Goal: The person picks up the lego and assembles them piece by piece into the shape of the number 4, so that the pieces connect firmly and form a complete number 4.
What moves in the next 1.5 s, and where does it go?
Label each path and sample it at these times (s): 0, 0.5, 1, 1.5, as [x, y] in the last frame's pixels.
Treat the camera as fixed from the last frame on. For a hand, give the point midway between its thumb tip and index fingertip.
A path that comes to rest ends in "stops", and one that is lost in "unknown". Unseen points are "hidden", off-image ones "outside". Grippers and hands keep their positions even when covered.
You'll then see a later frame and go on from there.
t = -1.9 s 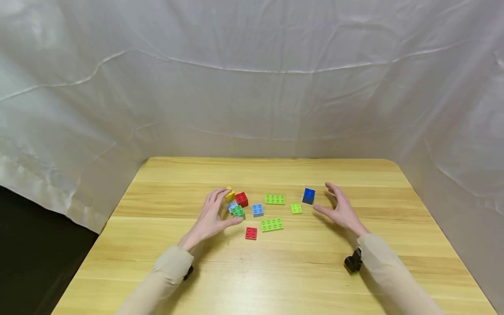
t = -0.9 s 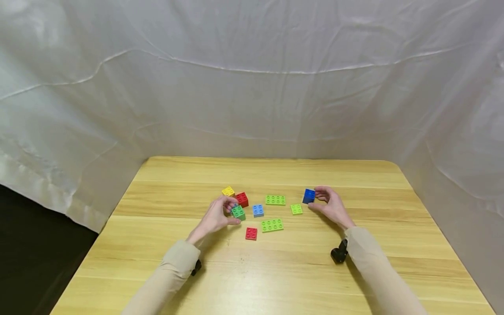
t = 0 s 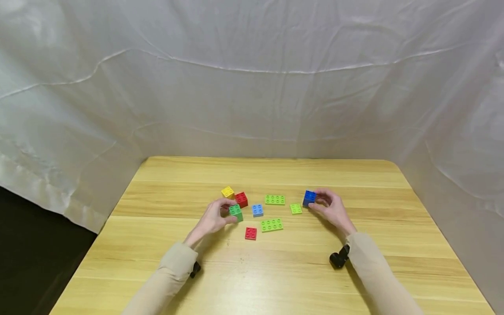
dark blue square brick: [310, 199] [305, 211] [295, 228] [291, 234]
dark green square brick: [235, 213] [235, 215] [244, 216] [261, 221]
left hand: [238, 212] [237, 214] [245, 216] [262, 221]
right hand: [313, 199] [309, 212] [299, 229] [295, 234]

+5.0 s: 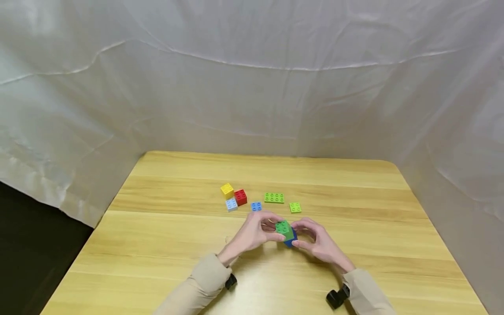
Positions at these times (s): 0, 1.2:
left hand: [286, 230] [270, 221]

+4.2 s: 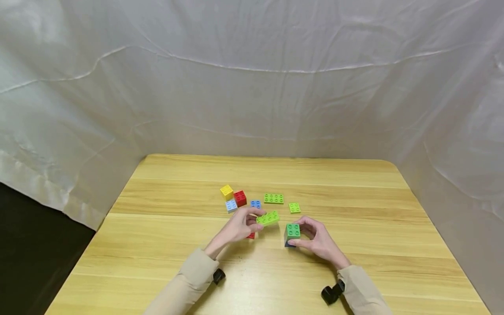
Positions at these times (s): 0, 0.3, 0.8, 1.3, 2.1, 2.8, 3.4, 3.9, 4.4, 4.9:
long lime green plate: [268, 218] [269, 220] [270, 217] [277, 224] [285, 225] [288, 228] stops
left hand: [266, 221] [266, 219] [266, 218] [273, 222] [282, 224] [285, 228] stops

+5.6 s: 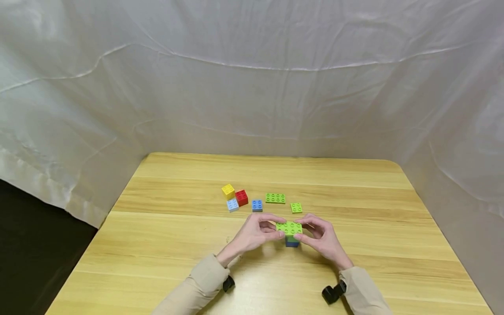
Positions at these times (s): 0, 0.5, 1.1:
left hand: [286, 229] [285, 228] [272, 206]

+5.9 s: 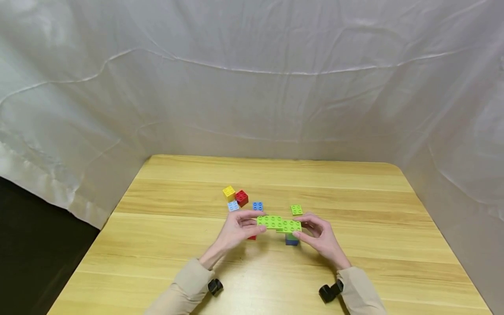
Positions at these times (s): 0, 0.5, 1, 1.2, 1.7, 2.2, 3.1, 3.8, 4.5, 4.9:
left hand: [267, 222] [271, 224] [273, 225] [274, 225] [273, 225] [273, 225] [281, 224] stops

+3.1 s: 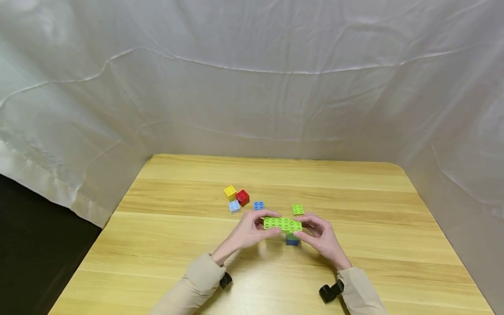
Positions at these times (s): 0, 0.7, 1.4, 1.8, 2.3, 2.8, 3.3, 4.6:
right hand: [297, 227] [297, 227] [297, 227] [297, 227] [296, 227] [303, 224] [308, 210] [299, 209]

